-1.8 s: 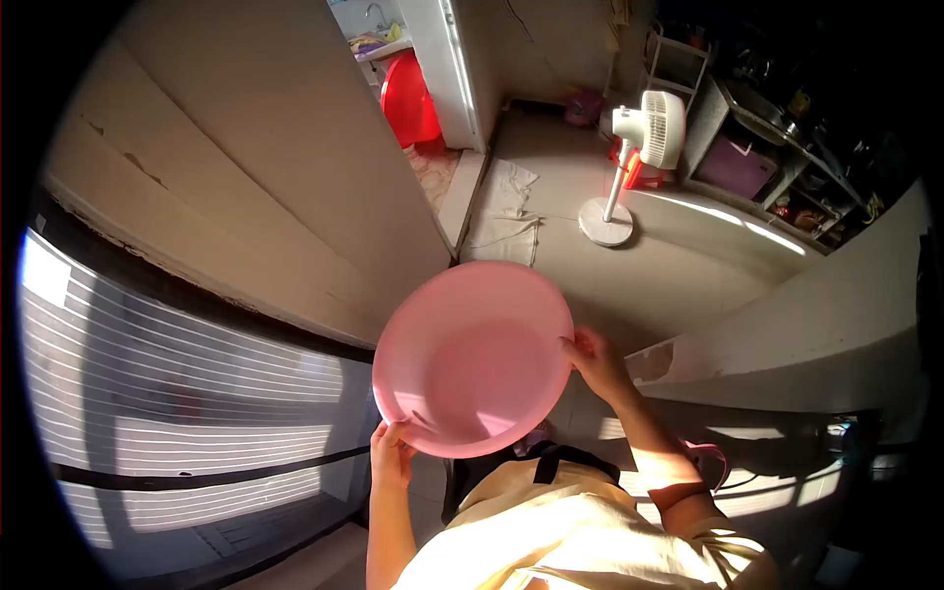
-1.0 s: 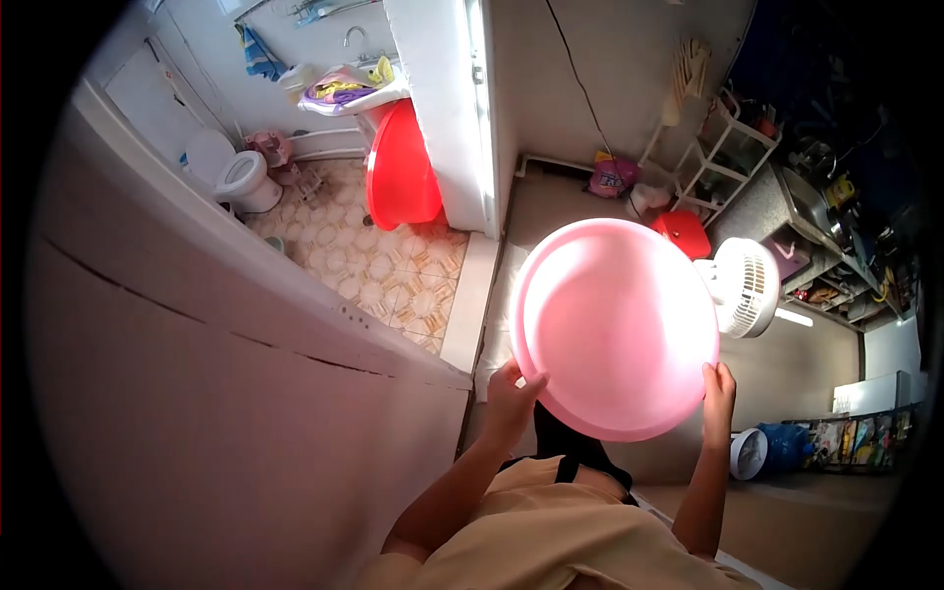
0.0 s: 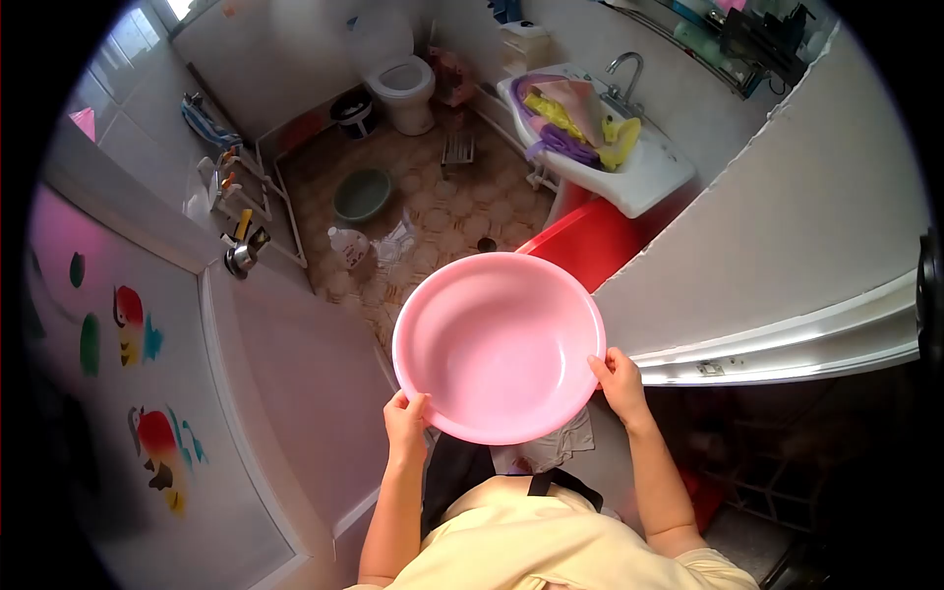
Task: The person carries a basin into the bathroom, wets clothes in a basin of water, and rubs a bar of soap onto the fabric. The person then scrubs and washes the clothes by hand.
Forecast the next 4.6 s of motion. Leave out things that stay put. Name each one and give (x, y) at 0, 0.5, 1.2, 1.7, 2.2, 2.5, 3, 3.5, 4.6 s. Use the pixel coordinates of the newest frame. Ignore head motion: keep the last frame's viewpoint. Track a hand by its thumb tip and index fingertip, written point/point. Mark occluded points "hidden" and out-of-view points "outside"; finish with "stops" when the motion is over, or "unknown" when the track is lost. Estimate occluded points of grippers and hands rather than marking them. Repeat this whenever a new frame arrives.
pink plastic basin: (499, 348) (416, 209) (330, 163) (349, 133) (349, 125) (341, 133) (291, 145) (281, 159) (310, 125)
yellow garment with lace trim: (575, 127) (575, 127) (553, 117) (570, 125) (604, 66) outside (413, 16) (346, 120) (306, 136)
left hand: (426, 395)/(428, 390) (353, 238)/(353, 239) (295, 155)/(295, 165) (314, 121)/(314, 132) (315, 115)/(316, 128) (309, 129)/(310, 138) (273, 147)/(275, 155) (270, 155)/(272, 168) (337, 105)/(335, 111)
right hand: (590, 358)/(597, 367) (494, 192)/(503, 206) (554, 110)/(569, 113) (583, 110)/(592, 108) (643, 47)/(645, 45) outside (432, 7)/(433, 4) (351, 108)/(351, 105) (327, 105)/(329, 108)

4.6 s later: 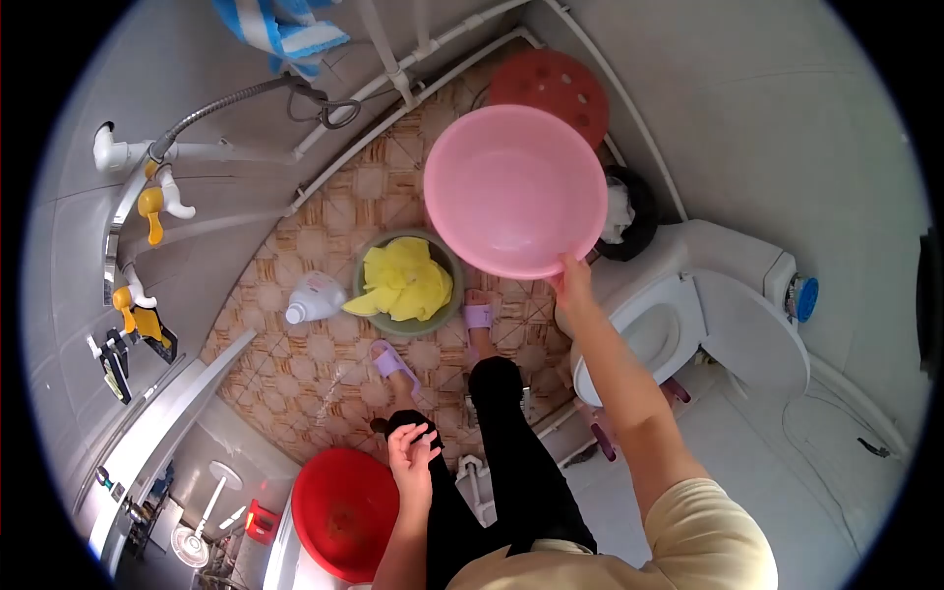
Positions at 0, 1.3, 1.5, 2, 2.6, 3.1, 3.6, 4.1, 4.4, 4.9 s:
pink plastic basin: (515, 192) (568, 113) stops
yellow garment with lace trim: (403, 280) (399, 286) (402, 282) (404, 295) (407, 306) (406, 291) (403, 308) (398, 311) (399, 303) (405, 293)
left hand: (422, 439)/(412, 427) (406, 296)/(390, 284) (407, 289)/(390, 282) (420, 304)/(401, 293) (440, 317)/(420, 312) (435, 305)/(421, 301) (373, 314)/(382, 297) (385, 309)/(390, 298) (403, 315)/(384, 307) (402, 309)/(395, 307)
right hand: (560, 253)/(560, 242) (420, 287)/(402, 275) (422, 282)/(407, 272) (432, 299)/(417, 287) (424, 295)/(414, 280) (403, 280)/(396, 266) (397, 318)/(391, 306) (402, 297)/(405, 291) (420, 290)/(417, 276) (401, 282)/(398, 273)

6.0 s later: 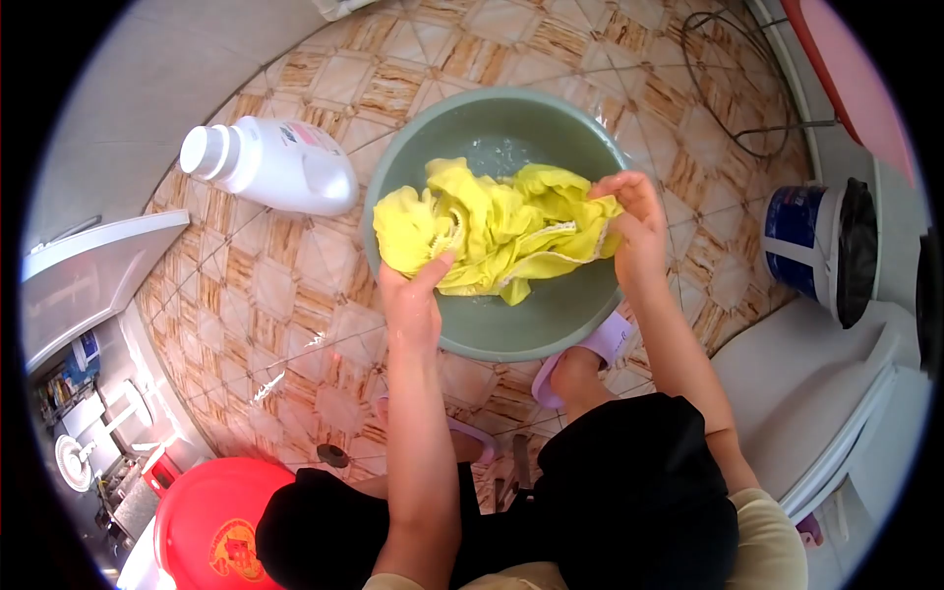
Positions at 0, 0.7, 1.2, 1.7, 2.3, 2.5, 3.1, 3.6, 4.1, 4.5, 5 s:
yellow garment with lace trim: (496, 226) (479, 229) (465, 224) (512, 236) (516, 235) (509, 238) (507, 219) (508, 232) (527, 228) (540, 217) (508, 223)
left hand: (435, 240)/(428, 210) (436, 251)/(412, 215) (417, 255)/(368, 190) (469, 282)/(463, 265) (445, 236)/(452, 230) (427, 226)/(445, 212) (482, 268)/(458, 242) (445, 233)/(432, 229) (416, 224)/(422, 214) (508, 276)/(486, 258) (559, 319)/(545, 324)
right hand: (611, 209)/(610, 184) (503, 183)/(508, 162) (493, 251)/(497, 240) (586, 214)/(590, 202) (606, 195)/(602, 192) (591, 181)/(584, 183) (538, 227)/(538, 192) (549, 270)/(556, 259) (610, 242)/(598, 197) (453, 207)/(440, 196) (522, 166)/(510, 179)

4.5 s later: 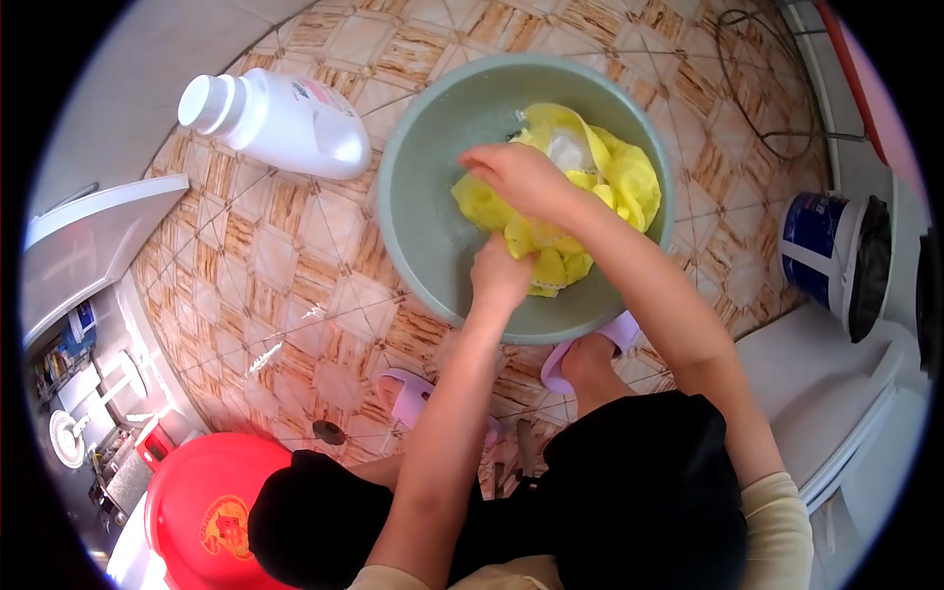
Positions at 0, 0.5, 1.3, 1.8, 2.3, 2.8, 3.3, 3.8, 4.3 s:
yellow garment with lace trim: (568, 195) (543, 197) (553, 195) (540, 210) (549, 205) (500, 208) (528, 213) (514, 211) (529, 209)
left hand: (528, 255)/(506, 234) (585, 305)/(568, 309) (514, 218)/(499, 199) (587, 310)/(595, 280) (484, 205)/(509, 194) (378, 200)/(401, 177) (425, 199)/(422, 184) (402, 189)/(406, 168) (405, 204)/(402, 164)
right hand: (476, 177)/(463, 164) (579, 133)/(559, 147) (616, 229)/(616, 227) (593, 171)/(584, 150) (580, 178)/(570, 170) (544, 213)/(545, 193) (632, 169)/(616, 174) (518, 222)/(516, 211) (572, 201)/(569, 204)

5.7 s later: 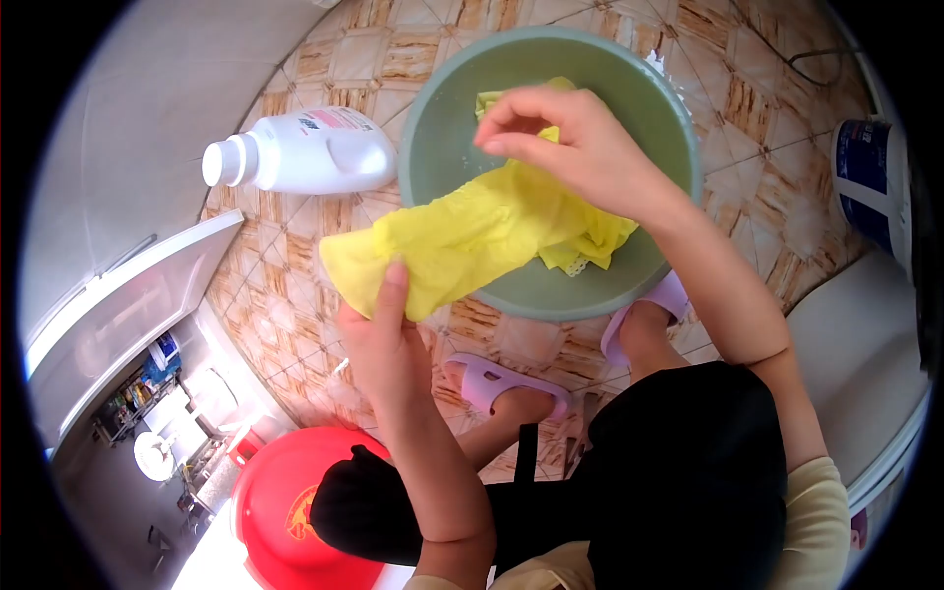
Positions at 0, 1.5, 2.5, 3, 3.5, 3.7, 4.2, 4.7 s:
yellow garment with lace trim: (479, 224) (449, 373) (440, 235) (388, 270) (410, 301) (422, 292) (481, 217) (486, 217)
orange soap bar: hidden hidden hidden hidden hidden hidden (548, 116) (518, 210)
left hand: (397, 266)/(392, 240) (384, 473)/(426, 333) (433, 269)/(458, 223) (388, 293)/(416, 256) (381, 335)/(410, 270) (396, 341)/(418, 273) (469, 273)/(475, 223) (495, 301)/(480, 228)
right hand: (495, 153)/(486, 144) (404, 256)/(429, 257) unknown

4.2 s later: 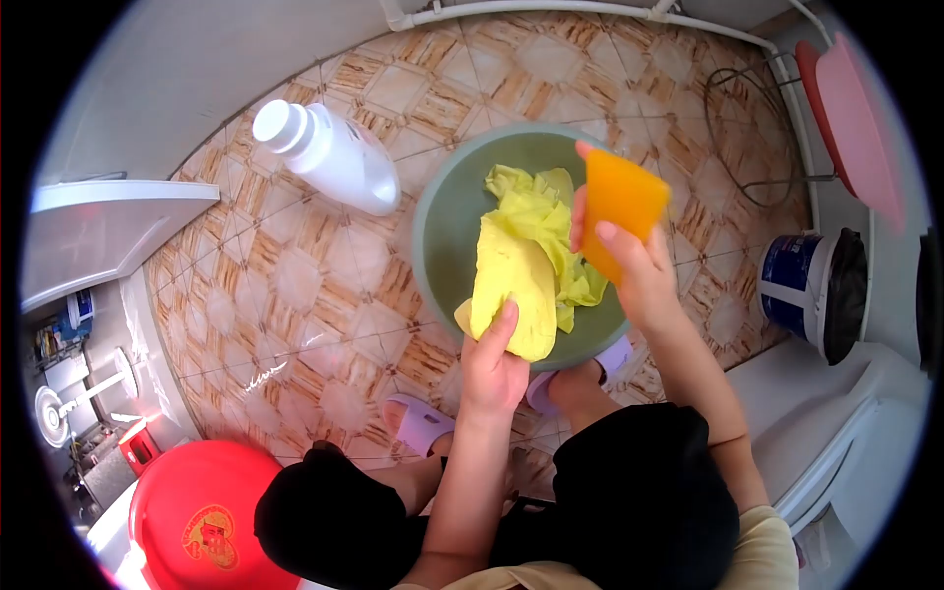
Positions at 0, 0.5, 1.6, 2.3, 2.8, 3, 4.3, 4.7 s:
yellow garment with lace trim: (522, 263) (515, 264) (517, 259) (513, 258) (531, 247) (523, 283) (520, 286) (521, 292)
orange soap bar: (621, 209) (546, 265) (521, 307) (524, 295) (520, 285) (545, 252) (537, 259) (531, 264)
left hand: (507, 302)/(509, 266) (512, 331)/(503, 273) (473, 317)/(491, 277) (460, 316)/(480, 277) (465, 302)/(506, 270) stops
right hand: (592, 243)/(574, 167) (563, 270)/(531, 229) (542, 310)/(500, 283) (554, 289)/(518, 255) (543, 286)/(511, 246) (562, 266)/(535, 217) (558, 267)/(522, 221) (551, 272)/(522, 230)

